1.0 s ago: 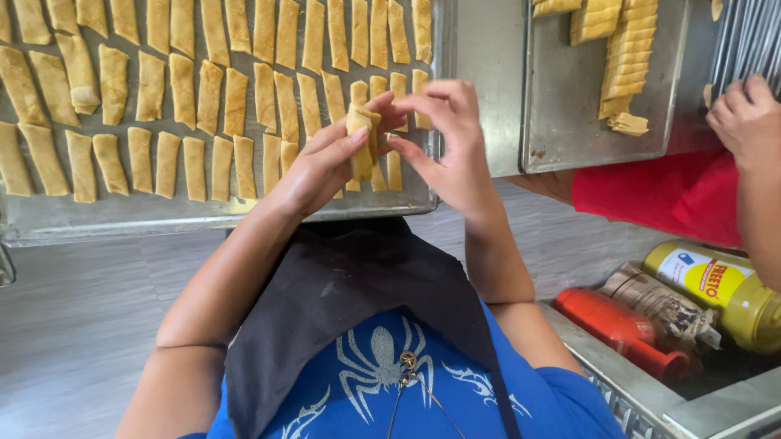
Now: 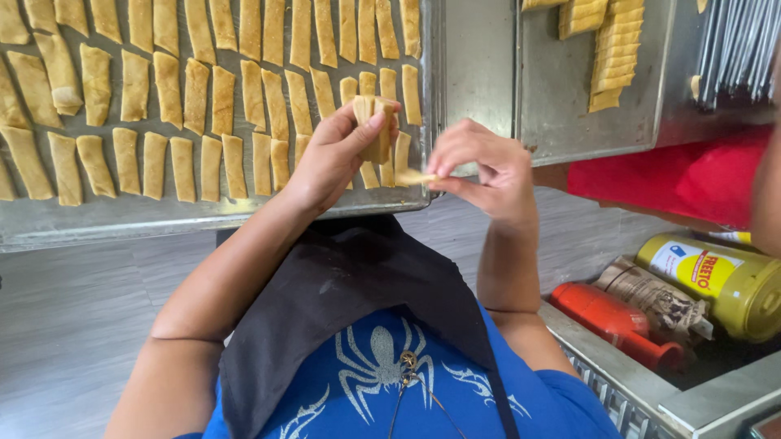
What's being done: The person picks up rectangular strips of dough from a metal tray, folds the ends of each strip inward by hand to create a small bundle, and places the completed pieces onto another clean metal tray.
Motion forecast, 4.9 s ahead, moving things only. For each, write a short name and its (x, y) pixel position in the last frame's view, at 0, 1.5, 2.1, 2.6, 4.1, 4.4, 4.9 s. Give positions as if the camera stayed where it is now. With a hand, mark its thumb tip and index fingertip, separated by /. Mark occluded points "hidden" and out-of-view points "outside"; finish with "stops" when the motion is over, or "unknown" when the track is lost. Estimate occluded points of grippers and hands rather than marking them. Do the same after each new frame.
stack of dough strips: (373, 126) (256, 136) (292, 125) (290, 114) hidden hidden hidden
dough strip: (416, 178) (116, 151) stops
dough strip: hidden hidden (332, 117) (204, 138) stops
dough strip: hidden hidden hidden (356, 144) (249, 153) stops
dough strip: hidden hidden hidden hidden (372, 128) (420, 154) (436, 149)
left hand: (376, 116)/(396, 106) (261, 131)/(279, 121) (289, 110)/(317, 104) (291, 103)/(307, 94) (372, 133)/(370, 117) (390, 151)/(395, 120) (35, 63)/(14, 32)
right hand: (423, 182)/(437, 168) (294, 134)/(312, 114) (344, 128)/(362, 128) (366, 139)/(386, 128) (424, 153)/(445, 153) (432, 157)/(452, 149) (445, 153)/(458, 146)

